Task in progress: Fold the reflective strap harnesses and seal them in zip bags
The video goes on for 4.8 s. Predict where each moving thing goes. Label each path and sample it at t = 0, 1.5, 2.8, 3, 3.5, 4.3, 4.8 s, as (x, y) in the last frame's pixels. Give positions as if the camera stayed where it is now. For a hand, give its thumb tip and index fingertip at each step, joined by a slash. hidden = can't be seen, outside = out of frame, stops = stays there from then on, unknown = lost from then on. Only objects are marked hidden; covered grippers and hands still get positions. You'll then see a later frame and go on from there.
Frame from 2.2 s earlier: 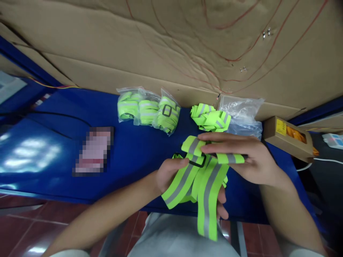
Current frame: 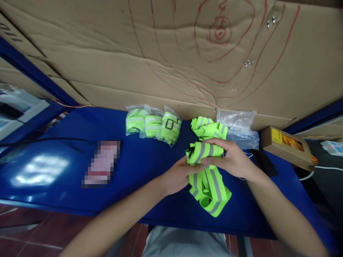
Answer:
neon reflective strap harness: (207, 173) (196, 188) (195, 171) (195, 171) (195, 165) (200, 170) (202, 172)
left hand: (207, 167)/(208, 159) (204, 186)/(207, 167) (206, 172)/(203, 161) (206, 171)/(203, 159) (203, 166)/(201, 150) (201, 169)/(202, 154) (206, 173)/(205, 163)
right hand: (201, 160)/(200, 148) (203, 174)/(193, 154) (206, 155)/(191, 148) (201, 156)/(187, 151) (206, 156)/(195, 142) (198, 164)/(192, 142) (201, 169)/(192, 148)

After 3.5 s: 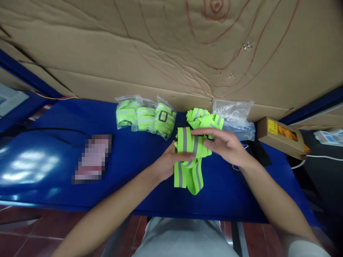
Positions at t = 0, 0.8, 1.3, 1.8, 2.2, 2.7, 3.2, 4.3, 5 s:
neon reflective strap harness: (190, 157) (194, 163) (196, 164) (198, 164) (198, 162) (185, 151) (185, 146) (241, 134) (216, 151)
clear zip bag: (233, 111) (233, 111) (233, 111) (233, 111) (233, 111) (233, 111) (233, 111) (233, 111) (197, 160)
left hand: (198, 158)/(196, 142) (195, 162)/(198, 146) (201, 165)/(200, 156) (201, 174)/(211, 160) (197, 164)/(203, 156) (181, 135)/(190, 135) (187, 141)/(184, 128) (219, 115)/(216, 113) (232, 214)/(232, 191)
right hand: (200, 148)/(189, 133) (193, 157)/(187, 134) (196, 162)/(186, 141) (200, 159)/(192, 137) (199, 154)/(190, 138) (194, 155)/(179, 151) (204, 131)/(198, 122) (240, 135)/(239, 129) (220, 151)/(213, 142)

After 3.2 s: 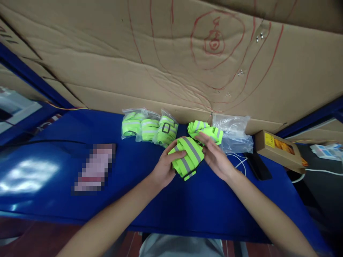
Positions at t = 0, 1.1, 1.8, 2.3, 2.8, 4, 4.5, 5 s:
neon reflective strap harness: (186, 157) (239, 146) (215, 162) (228, 153) (224, 155) (214, 179) (209, 180) (209, 173)
clear zip bag: (230, 124) (230, 124) (198, 171) (200, 177) (187, 172) (180, 172) stops
left hand: (189, 152)/(185, 139) (218, 128)/(215, 125) (233, 227)/(232, 203) (196, 187)/(208, 159) (203, 177)/(207, 149) (207, 194)/(205, 160) (208, 198)/(208, 164) (209, 192)/(205, 158)
right hand: (204, 143)/(198, 134) (238, 147)/(237, 141) (219, 162)/(213, 153) (229, 154)/(228, 145) (227, 152)/(222, 145) (211, 167)/(206, 163) (209, 171)/(209, 167) (208, 170)/(208, 162)

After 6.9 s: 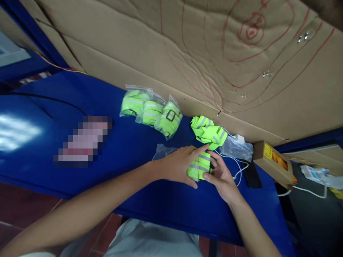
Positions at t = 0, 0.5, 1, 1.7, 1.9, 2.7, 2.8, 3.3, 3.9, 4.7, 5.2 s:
neon reflective strap harness: (199, 166) (198, 163) (201, 155) (194, 162) (194, 160) (197, 161) (196, 161) (198, 169) (201, 175) (186, 182) (188, 180)
clear zip bag: (175, 161) (174, 161) (178, 173) (172, 169) (172, 168) (176, 171) (176, 171) (176, 166) (180, 169) (167, 188) (172, 170)
left hand: (196, 188)/(209, 145) (198, 183)/(210, 155) (210, 174)/(204, 143) (204, 153)/(194, 147) (201, 150)/(191, 145) (201, 185)/(206, 140) (200, 185)/(205, 138) (196, 179)/(215, 159) (196, 190)/(214, 155) (198, 169)/(192, 164) (200, 168)/(200, 168)
right hand: (204, 175)/(208, 152) (202, 169)/(209, 150) (208, 169)/(208, 167) (197, 184)/(194, 185) (195, 181)/(195, 183) (205, 178)/(202, 178) (204, 177)/(202, 178) (204, 177)/(199, 168) (206, 173)/(204, 161) (201, 173)/(197, 168) (202, 175)/(201, 169)

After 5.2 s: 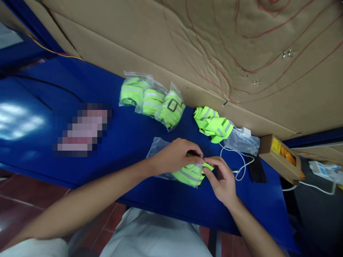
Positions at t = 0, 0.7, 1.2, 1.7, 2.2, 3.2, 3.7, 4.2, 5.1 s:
neon reflective strap harness: (190, 173) (195, 163) (195, 163) (185, 161) (182, 156) (171, 183) (169, 178) (173, 167) (174, 169)
clear zip bag: (174, 163) (175, 158) (177, 157) (177, 158) (181, 159) (177, 179) (175, 177) (179, 163) (179, 165)
left hand: (203, 162)/(203, 162) (194, 181)/(210, 149) (193, 176)/(211, 151) (191, 177)/(207, 159) (199, 170)/(216, 159) (201, 178)/(199, 154) (198, 162)/(194, 154) (197, 140)/(193, 132) (197, 145)/(194, 131)
right hand: (205, 169)/(204, 163) (205, 163)/(208, 160) (203, 163)/(202, 162) (199, 168)/(196, 167) (202, 173)/(196, 169) (199, 172)/(192, 173) (198, 173)/(199, 166) (207, 160)/(207, 165) (209, 162)/(211, 166)

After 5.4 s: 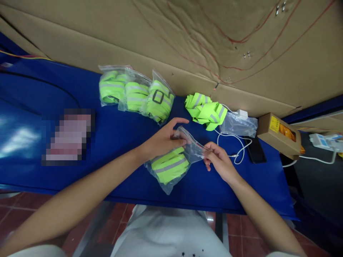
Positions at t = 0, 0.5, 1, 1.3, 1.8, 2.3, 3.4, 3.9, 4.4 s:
neon reflective strap harness: (169, 163) (170, 164) (172, 169) (173, 170) (173, 177) (173, 182) stops
clear zip bag: (174, 159) (175, 160) (178, 166) (179, 167) (181, 173) (181, 177) (179, 178) stops
left hand: (190, 143)/(189, 124) (186, 133)/(188, 125) (192, 139)/(194, 132) (192, 142)/(196, 134) (196, 148)/(200, 140) (197, 158)/(201, 138) (194, 145)/(194, 152) (195, 147)/(196, 152) (196, 150)/(196, 154)
right hand: (202, 150)/(204, 155) (202, 151)/(205, 155) (201, 154)/(204, 158) (201, 155)/(205, 159) (200, 156)/(203, 159) (199, 155)/(201, 159) (196, 155)/(197, 156) stops

